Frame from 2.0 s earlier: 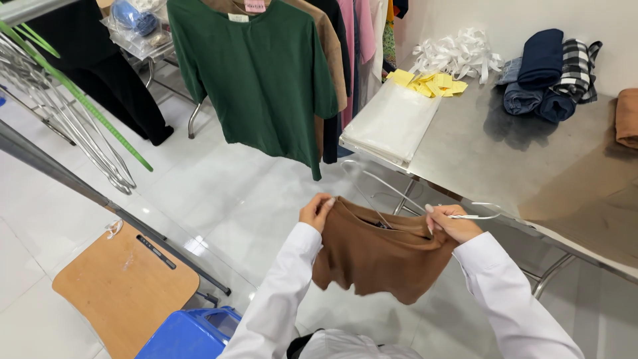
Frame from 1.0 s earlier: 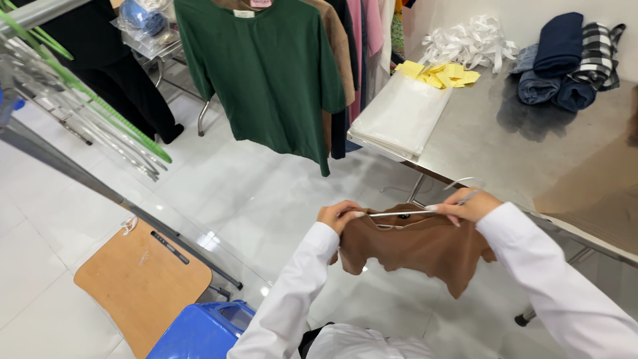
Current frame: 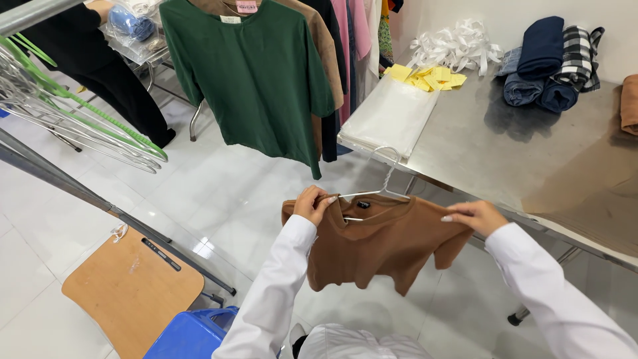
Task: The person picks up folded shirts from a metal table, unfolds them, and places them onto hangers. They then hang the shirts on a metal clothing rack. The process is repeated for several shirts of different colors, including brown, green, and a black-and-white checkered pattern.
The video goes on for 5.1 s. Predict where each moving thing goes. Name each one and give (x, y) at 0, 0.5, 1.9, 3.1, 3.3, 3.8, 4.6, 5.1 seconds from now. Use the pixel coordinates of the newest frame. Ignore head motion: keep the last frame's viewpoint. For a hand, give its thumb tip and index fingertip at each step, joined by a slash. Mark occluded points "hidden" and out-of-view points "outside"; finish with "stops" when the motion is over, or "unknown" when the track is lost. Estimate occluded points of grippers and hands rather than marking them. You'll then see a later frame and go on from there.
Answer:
brown t-shirt: (374, 244) (373, 239) (368, 250) (369, 242) (361, 236) (330, 192) (343, 169) (330, 176)
silver wire hanger: (383, 192) (384, 190) (361, 203) (359, 187) (353, 165) (302, 108) (287, 78) (285, 80)
left hand: (335, 198)/(327, 198) (337, 195)/(330, 194) (318, 213)/(317, 213) (293, 197)/(293, 197) (288, 178)/(286, 178) (255, 129)/(251, 125) (229, 110)/(222, 109) (220, 96)/(201, 99)
right hand: (445, 219)/(443, 210) (448, 213)/(444, 209) (461, 220)/(458, 216) (411, 209)/(414, 207) (398, 183)/(405, 187) (343, 123)/(353, 127) (334, 104)/(352, 103) (335, 107)/(351, 104)

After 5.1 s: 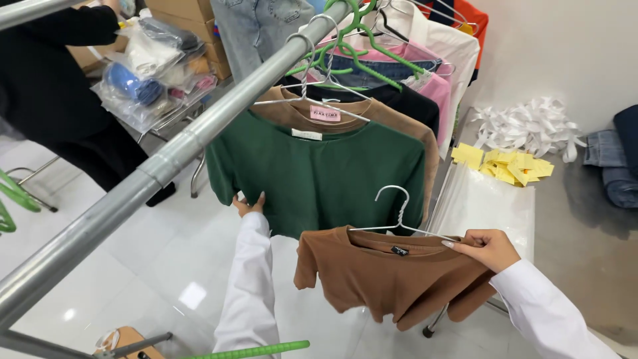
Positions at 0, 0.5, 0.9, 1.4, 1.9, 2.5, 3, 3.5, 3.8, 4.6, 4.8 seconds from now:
brown t-shirt: (391, 276) (404, 296) (413, 308) (375, 284) (296, 203) (324, 196) (274, 206) stops
silver wire hanger: (400, 225) (395, 252) (401, 263) (368, 209) (303, 109) (302, 115) (283, 121) stops
dark green shirt: (317, 179) (330, 181) (315, 196) (387, 137) stops
left hand: (262, 192)/(236, 193) (285, 263)/(274, 264) (269, 251)/(257, 253) (307, 230)/(291, 217) (316, 200)/(293, 183) (330, 217)/(324, 207) (420, 238)/(419, 231) (625, 291)/(621, 286) outside outside outside
right hand: (450, 245)/(482, 250) (446, 260)/(478, 259) (454, 268)/(488, 263) (420, 234)/(433, 239) (354, 153)/(369, 163) (400, 161)/(413, 144) (562, 236)/(561, 231) outside outside outside outside

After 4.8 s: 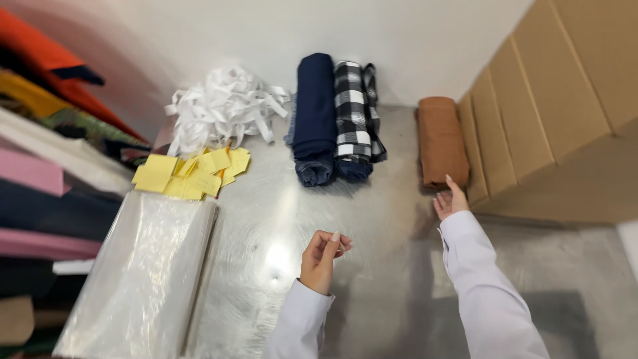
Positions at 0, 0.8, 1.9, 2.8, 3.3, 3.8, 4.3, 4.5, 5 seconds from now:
brown t-shirt: (442, 141) (425, 202) outside outside outside outside outside outside outside
left hand: (337, 234)/(340, 245) (368, 241)/(360, 239) outside outside outside outside outside outside outside
right hand: (445, 175)/(447, 188) (416, 221)/(460, 231) outside/(341, 344) outside outside outside outside outside outside

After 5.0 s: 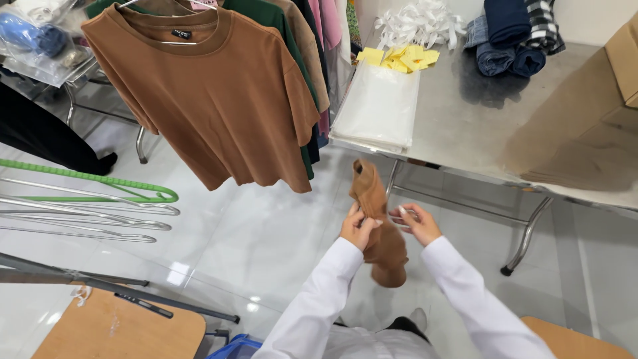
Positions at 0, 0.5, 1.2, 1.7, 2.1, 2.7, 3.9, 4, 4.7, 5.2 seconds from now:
brown t-shirt: (379, 224) (400, 249) (362, 251) (285, 273) (205, 291) (186, 288) (312, 254) (336, 260) (373, 313) (389, 296)
green plastic hanger: (70, 175) (70, 175) (70, 175) (70, 175) (70, 175) (57, 160) (372, 137) (427, 172) (483, 213) (426, 237)
left hand: (381, 221)/(380, 218) (418, 248)/(403, 246) (267, 237)/(260, 244) (191, 254)/(198, 255) (167, 254)/(168, 254) (135, 240)/(152, 249) (269, 234)/(266, 232) (307, 233)/(303, 228) (396, 273)/(386, 262) (333, 245)/(335, 257)
right hand: (401, 210)/(396, 208) (413, 215)/(411, 224) (430, 204)/(424, 202) (332, 181)/(335, 194) (182, 180)/(171, 171) (130, 214)/(114, 204) (372, 202)/(375, 198) (406, 193)/(397, 169) (485, 209)/(467, 232) (432, 247)/(430, 250)

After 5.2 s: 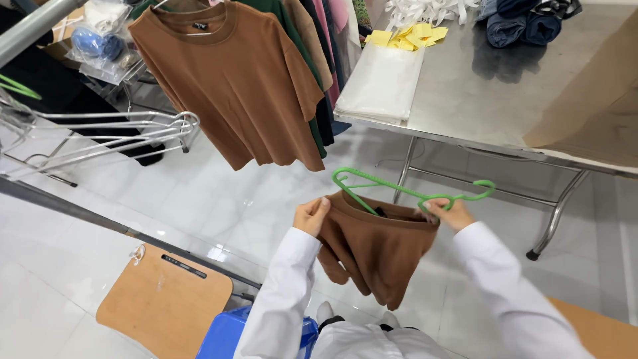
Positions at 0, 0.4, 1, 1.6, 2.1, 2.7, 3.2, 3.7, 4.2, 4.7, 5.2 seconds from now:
brown t-shirt: (379, 247) (361, 234) (375, 240) (407, 243) (392, 221) (308, 157) (206, 82) (214, 75) (237, 139) stops
green plastic hanger: (419, 197) (416, 209) (400, 201) (421, 189) (368, 163) (257, 90) outside (167, 5) (167, 10) hidden hidden
left hand: (327, 200)/(329, 210) (349, 194)/(348, 212) (313, 183)/(317, 186) (354, 209)/(347, 206) (315, 189)/(307, 188) (251, 108)/(246, 103) (199, 72)/(198, 69) (216, 72)/(217, 70) (301, 74)/(300, 71) (420, 84)/(418, 83) (481, 40)/(480, 39)
right hand: (424, 207)/(423, 210) (448, 185)/(448, 203) (425, 185)/(425, 192) (415, 167)/(426, 181) (452, 191)/(452, 192) (332, 111)/(335, 107) (240, 41)/(248, 37) (252, 39)/(252, 29) (394, 59)/(394, 58) (630, 113)/(625, 114) (587, 82)/(577, 87)

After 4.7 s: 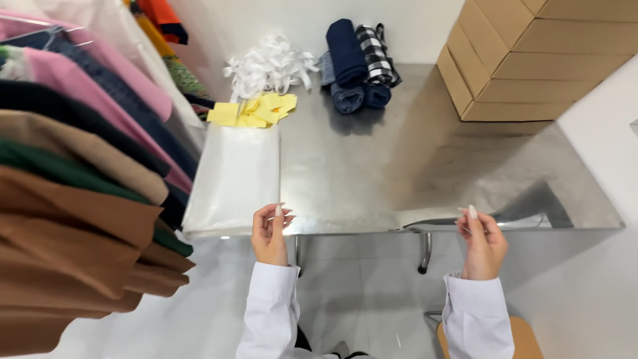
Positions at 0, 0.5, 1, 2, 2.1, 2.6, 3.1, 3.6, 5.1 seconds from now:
black-and-white checkered shirt: (377, 55) (377, 55) (377, 55) (376, 55) (381, 56) (362, 114) (370, 168) (374, 241) outside
left hand: (279, 210)/(277, 206) (331, 134)/(330, 132) (337, 106)/(338, 106) (331, 105)/(332, 111) (332, 109)/(335, 116) (372, 113)/(363, 119) (373, 159)/(369, 157) (344, 226)/(339, 226) outside/(153, 339)
right hand: (472, 212)/(468, 211) (428, 159)/(422, 164) (385, 120)/(381, 125) (390, 80)/(385, 92) (398, 82)/(392, 92) (398, 153)/(395, 151) (386, 165)/(384, 170) (402, 202)/(392, 202) (216, 308)/(200, 320)

